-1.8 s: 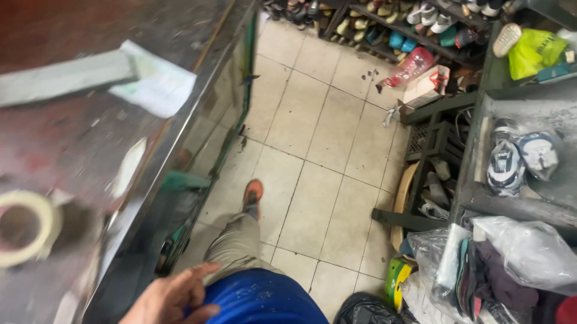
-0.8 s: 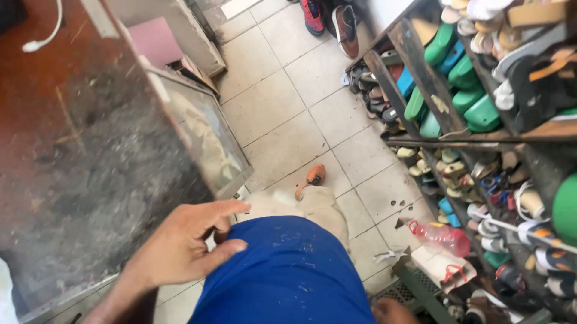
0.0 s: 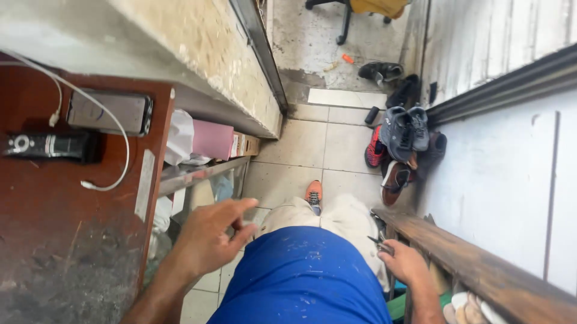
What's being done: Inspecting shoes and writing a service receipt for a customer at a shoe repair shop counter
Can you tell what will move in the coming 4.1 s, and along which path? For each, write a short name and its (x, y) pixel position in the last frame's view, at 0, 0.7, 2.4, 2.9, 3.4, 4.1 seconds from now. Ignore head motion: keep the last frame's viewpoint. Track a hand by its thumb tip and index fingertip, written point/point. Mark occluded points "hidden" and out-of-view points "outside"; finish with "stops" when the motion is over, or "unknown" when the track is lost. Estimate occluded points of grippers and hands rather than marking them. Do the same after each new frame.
black pen: (380, 245) hidden hidden hidden (295, 82) outside
left hand: (252, 231)/(255, 201) (273, 114)/(268, 115) unknown
right hand: (379, 253)/(380, 245) (369, 51)/(362, 57) outside outside outside outside

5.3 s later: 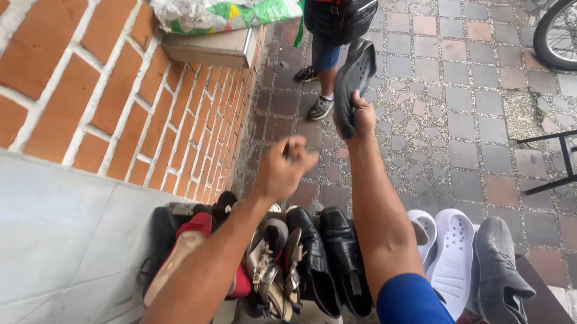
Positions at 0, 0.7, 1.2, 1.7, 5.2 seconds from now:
black rubber shoe sole: (354, 86) (352, 65) (365, 61) (362, 64) outside
left hand: (316, 154)/(309, 152) (232, 292)/(225, 276) unknown
right hand: (352, 93)/(350, 92) (352, 78)/(347, 76) (352, 77)/(365, 68) (349, 79)/(360, 76) outside

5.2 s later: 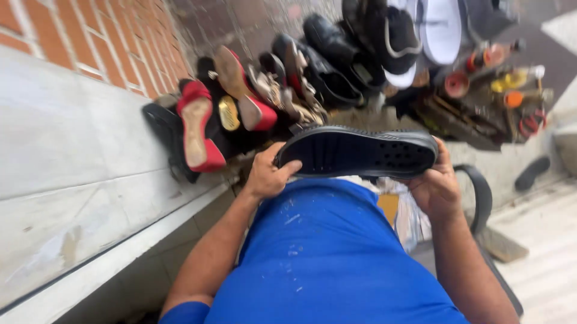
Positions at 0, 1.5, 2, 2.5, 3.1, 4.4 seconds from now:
grey and white sneaker with blue swoosh: outside outside outside outside (217, 316) outside

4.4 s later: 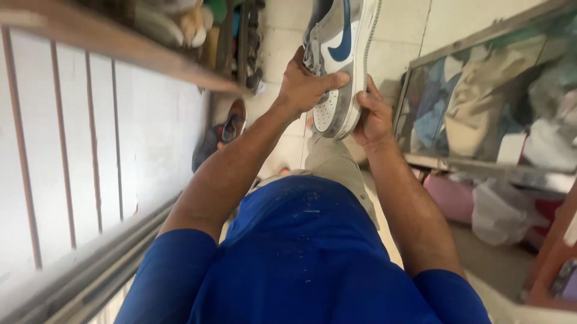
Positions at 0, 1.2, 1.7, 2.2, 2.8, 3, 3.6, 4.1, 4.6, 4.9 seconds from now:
grey and white sneaker with blue swoosh: (343, 56) outside outside outside outside outside outside outside outside outside
left hand: (347, 76)/(324, 54) outside outside outside outside outside outside outside outside outside
right hand: (359, 94)/(349, 69) outside outside outside outside outside outside outside outside outside

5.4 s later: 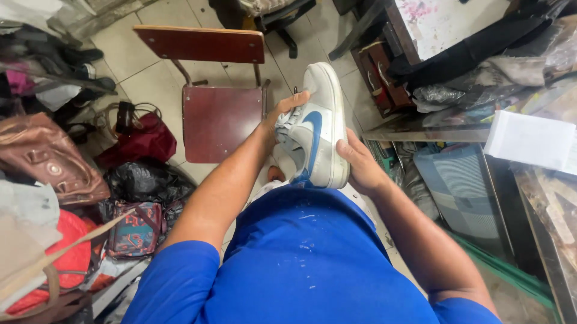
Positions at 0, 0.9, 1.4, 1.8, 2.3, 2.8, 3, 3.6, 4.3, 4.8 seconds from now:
grey and white sneaker with blue swoosh: (316, 129) outside outside outside outside outside outside outside outside outside
left hand: (307, 92)/(321, 105) outside/(439, 4) outside outside outside outside outside outside outside outside
right hand: (329, 135)/(321, 119) outside/(465, 2) outside outside outside outside outside outside outside outside

